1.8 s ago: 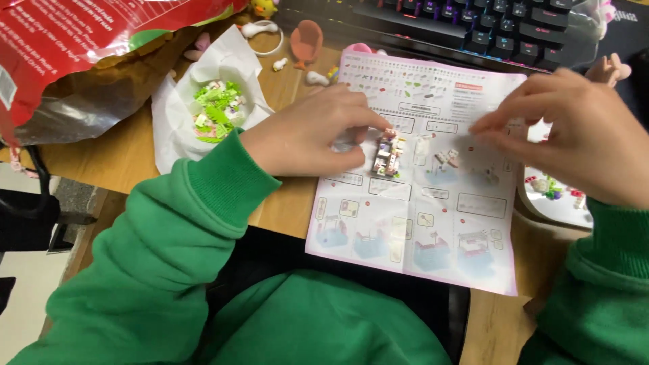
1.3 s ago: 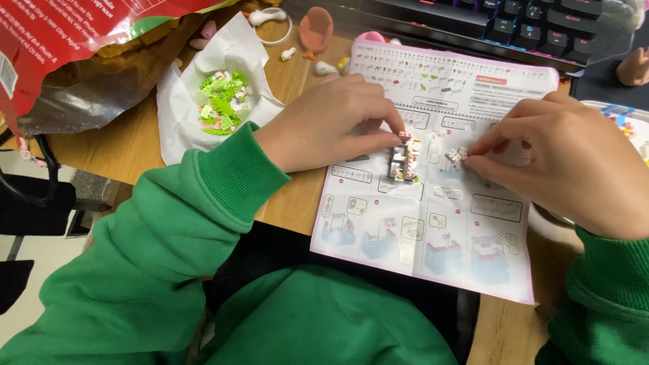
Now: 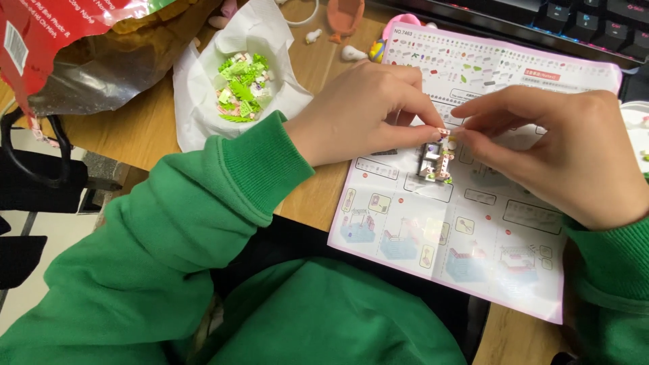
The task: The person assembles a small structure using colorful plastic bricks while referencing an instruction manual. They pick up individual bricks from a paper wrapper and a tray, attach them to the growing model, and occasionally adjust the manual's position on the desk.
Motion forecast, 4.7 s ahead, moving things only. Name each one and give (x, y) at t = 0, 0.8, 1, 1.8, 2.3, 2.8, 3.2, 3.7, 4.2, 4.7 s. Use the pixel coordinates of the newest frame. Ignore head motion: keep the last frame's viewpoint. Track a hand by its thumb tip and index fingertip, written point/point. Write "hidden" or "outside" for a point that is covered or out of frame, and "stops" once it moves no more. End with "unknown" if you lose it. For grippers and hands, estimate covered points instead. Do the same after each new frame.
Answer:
small multicolored brick model: (436, 158) (435, 161) (435, 161) (435, 160) (437, 158) (436, 158) (435, 149) (438, 146) (437, 140) (438, 140)
left hand: (439, 131)/(435, 137) (438, 133)/(436, 138) (438, 133)/(434, 137) (439, 132)/(437, 138) (437, 132)/(440, 133) (438, 133)/(437, 134) (442, 116)/(445, 102) (431, 166)/(443, 124) (410, 143)/(447, 125) (410, 138)/(448, 124)
right hand: (460, 140)/(462, 125) (454, 141)/(454, 112) (453, 142)/(455, 116) (453, 133)/(456, 126) (462, 144)/(458, 120) (450, 143)/(457, 134) (452, 132)/(476, 136) (456, 132)/(467, 119) (487, 158)/(489, 134) (498, 181)/(489, 158)

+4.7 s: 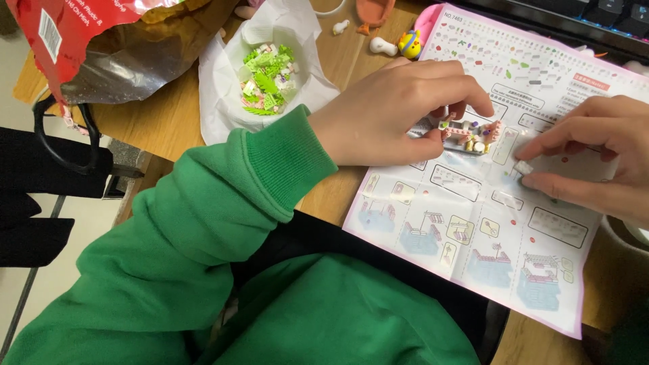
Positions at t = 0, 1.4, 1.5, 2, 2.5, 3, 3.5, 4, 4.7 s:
left hand: (438, 132)/(481, 119) (439, 145)/(481, 117) (440, 144)/(483, 116) (443, 142)/(467, 139) (442, 142)/(468, 138) (446, 138)/(471, 137) (436, 131)/(482, 119) stops
right hand: (529, 181)/(520, 156) (513, 183)/(512, 163) (519, 178)/(517, 161) (524, 164)/(518, 151) (522, 167)/(514, 142) (516, 171)/(504, 147) (525, 175)/(510, 154) (533, 171)/(514, 149) (531, 175)/(526, 147)

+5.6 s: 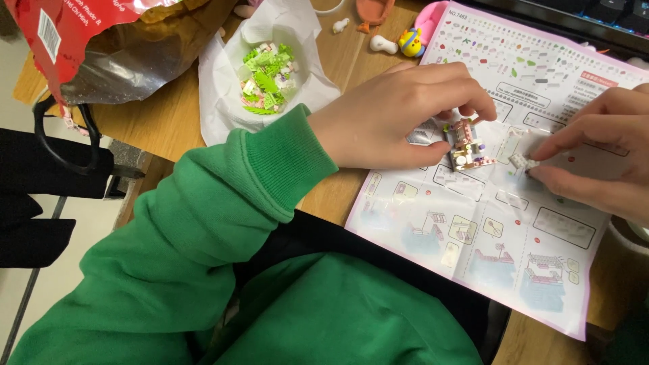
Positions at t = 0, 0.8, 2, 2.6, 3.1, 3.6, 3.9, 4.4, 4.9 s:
small multicolored brick model: (465, 145) (471, 151) (469, 149) (478, 148) (477, 149) (467, 148) stops
tiny white brick: (531, 163) (535, 139) (479, 143) hidden hidden hidden hidden hidden hidden
tiny white brick: hidden hidden hidden (519, 116) (505, 129) (473, 145) stops
left hand: (445, 136)/(485, 125) (429, 159)/(476, 123) (450, 176)/(474, 131) (451, 169)/(474, 130) (451, 171)/(475, 129) (454, 173)/(469, 128) (451, 171)/(470, 128) (452, 171)/(465, 132) (469, 153)/(461, 142)
right hand: (537, 177)/(541, 156) (537, 152)/(547, 129) (490, 151)/(492, 133) (549, 144)/(551, 125) (509, 140)/(522, 117) (484, 157)/(486, 134) (483, 156)/(485, 135) (479, 153)/(485, 137) (483, 155)/(482, 131)

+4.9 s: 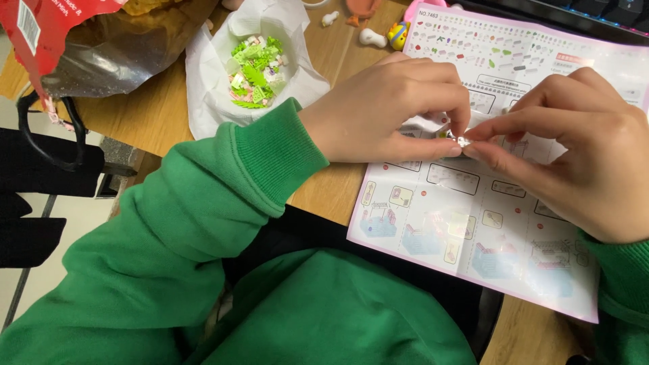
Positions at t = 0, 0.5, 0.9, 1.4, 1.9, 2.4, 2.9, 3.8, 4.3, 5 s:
small multicolored brick model: (453, 141) (453, 140) (463, 142) (458, 140) (456, 141) (472, 139) (472, 142) (475, 140) (477, 145) (477, 145)
tiny white brick: hidden hidden (511, 110) hidden hidden hidden (511, 109) (518, 102) (487, 127) (487, 129)
left hand: (459, 147)/(451, 136) (459, 144)/(448, 137) (456, 144)/(447, 137) (458, 146)/(449, 137) (458, 147)/(453, 135) (456, 146)/(454, 136) (453, 151)/(475, 141) (437, 149)/(473, 126) (462, 127)/(480, 112) (475, 132)/(478, 118)
right hand: (473, 149)/(472, 125) (474, 148)/(473, 127) (484, 158)/(479, 130) (479, 150)/(478, 134) (473, 153)/(474, 136) (521, 127)/(504, 112) (519, 122)/(525, 100) (521, 107)/(524, 88) (494, 138)/(495, 117) (484, 135)/(508, 105)

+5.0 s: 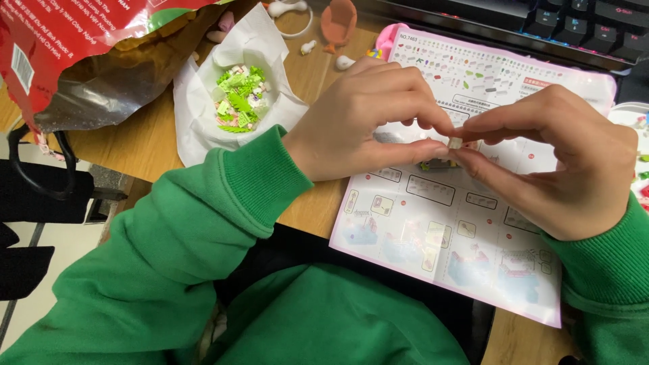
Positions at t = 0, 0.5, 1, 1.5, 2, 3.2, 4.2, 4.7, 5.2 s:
tiny white brick: (455, 143) (439, 146) (436, 153) (432, 154) (433, 155) (432, 154) (444, 152) (449, 144) (472, 119)
left hand: (444, 147)/(446, 134) (431, 146)/(429, 143) (426, 154)/(424, 149) (424, 156)/(422, 151) (427, 156)/(422, 153) (428, 157)/(420, 148) (436, 147)/(429, 150) (444, 153)/(443, 141) (468, 123)/(464, 116)
right hand: (453, 148)/(472, 121) (472, 136)/(466, 130) (436, 172)/(447, 142) (438, 162)/(443, 146) (439, 161)/(442, 150) (438, 158)/(441, 149) (459, 157)/(454, 145) (465, 153)/(463, 138) (479, 130)/(482, 112)

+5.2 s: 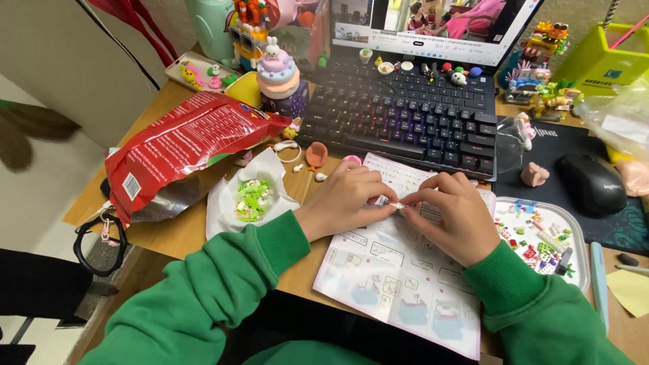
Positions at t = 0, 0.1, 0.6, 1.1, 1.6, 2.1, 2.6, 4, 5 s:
left hand: (394, 208)/(393, 204) (393, 209)/(391, 205) (392, 217)/(389, 212) (389, 215)/(390, 210) (387, 212)/(391, 205) (376, 226)/(386, 195) (379, 222)/(380, 205) (379, 226)/(378, 205) (363, 216)/(374, 197)
right hand: (403, 212)/(403, 202) (403, 212)/(402, 202) (399, 220)/(400, 210) (399, 221)/(399, 213) (401, 220)/(402, 210) (410, 216)/(410, 200) (393, 222)/(395, 206) (394, 223)/(398, 211) (474, 203)/(471, 186)

